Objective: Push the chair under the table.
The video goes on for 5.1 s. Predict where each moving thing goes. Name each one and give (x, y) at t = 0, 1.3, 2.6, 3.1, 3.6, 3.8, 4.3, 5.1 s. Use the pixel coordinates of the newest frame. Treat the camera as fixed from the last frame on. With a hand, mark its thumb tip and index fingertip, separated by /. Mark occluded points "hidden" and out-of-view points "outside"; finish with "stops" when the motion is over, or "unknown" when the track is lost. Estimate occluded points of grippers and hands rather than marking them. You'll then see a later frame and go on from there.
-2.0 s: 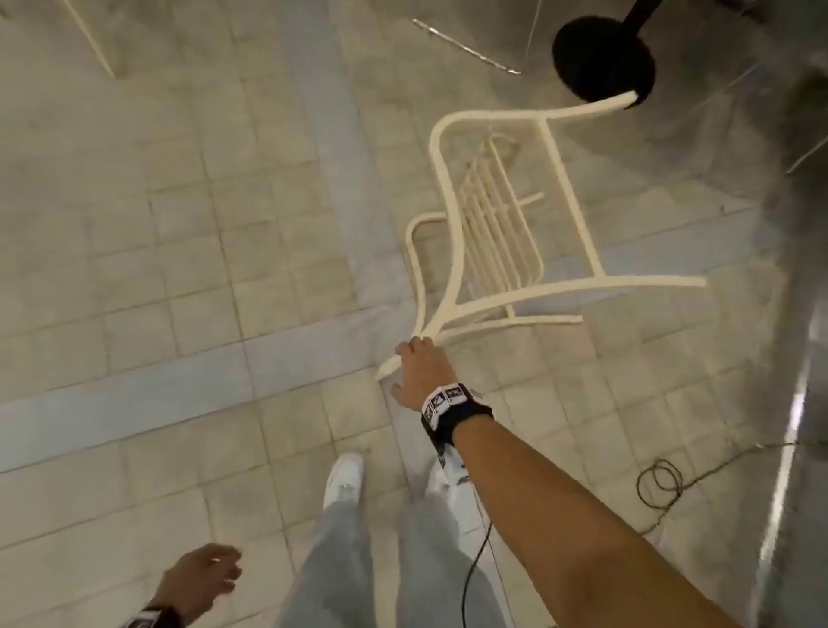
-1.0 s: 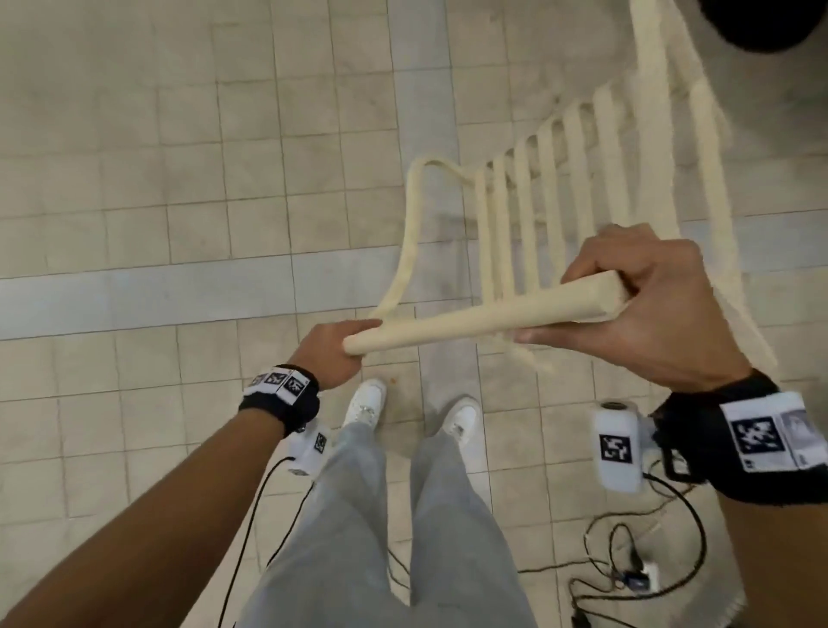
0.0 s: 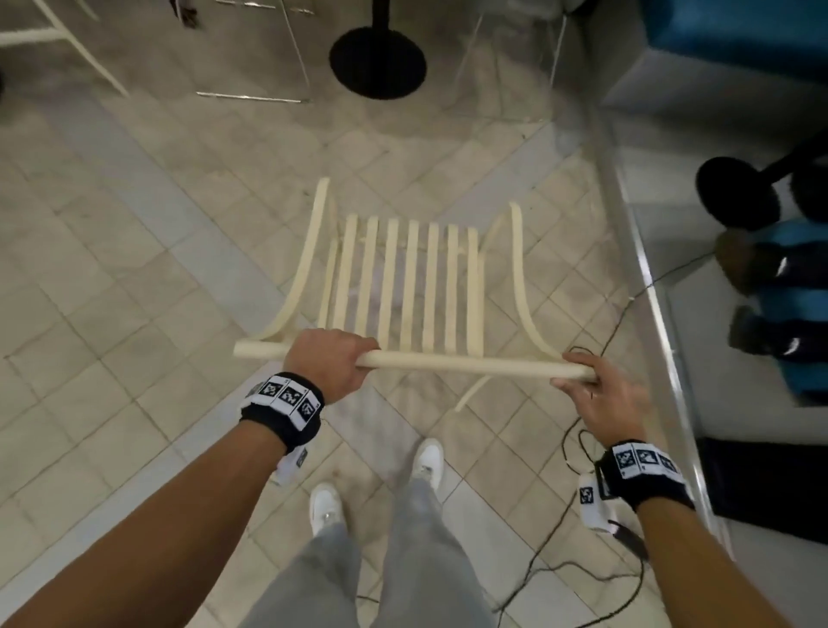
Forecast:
cream slatted wooden chair: (408, 295) (413, 149) outside outside outside outside outside outside
left hand: (371, 363)/(365, 356) (406, 217)/(382, 220) (385, 4)/(351, 29) outside outside outside outside outside
right hand: (553, 381)/(564, 359) (434, 216)/(469, 223) (414, 19)/(446, 44) outside/(432, 16) outside outside outside outside

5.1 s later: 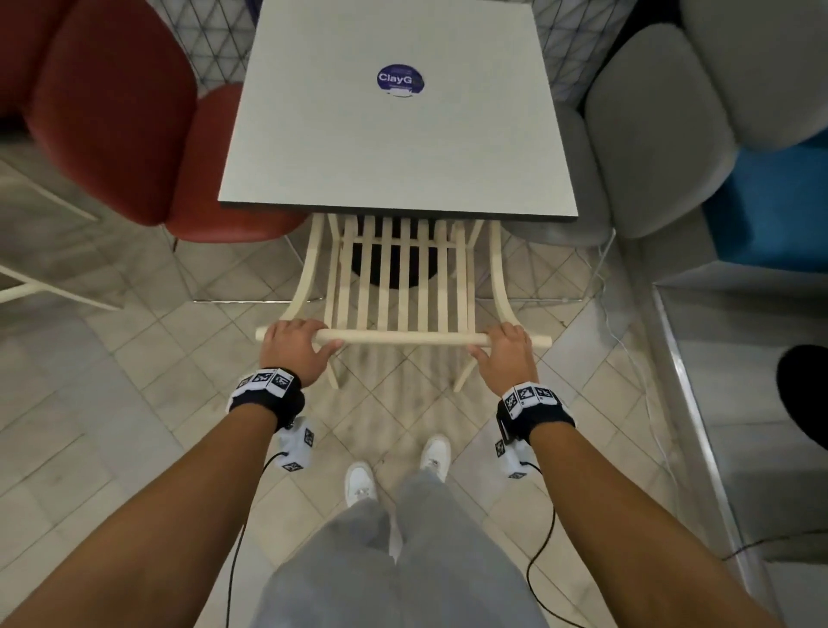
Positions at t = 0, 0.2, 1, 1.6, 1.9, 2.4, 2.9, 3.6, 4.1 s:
cream slatted wooden chair: (401, 280) (398, 278) (406, 288) (413, 266) (412, 268) (409, 276) (402, 274) (401, 274) (407, 265)
left hand: (339, 340)/(324, 331) (337, 352)/(326, 333) (344, 360)/(330, 353) (353, 336)/(342, 323) (345, 329)/(339, 323) (337, 344)/(328, 331) (325, 336)/(314, 329) (360, 345)/(339, 336) (377, 326)/(359, 324)
right hand: (472, 348)/(485, 336) (466, 353)/(479, 337) (487, 358)/(496, 345) (491, 332)/(501, 314) (488, 329)/(499, 316) (481, 346)/(493, 336) (472, 344)/(481, 334) (466, 353)/(476, 334) (474, 326)/(476, 316)

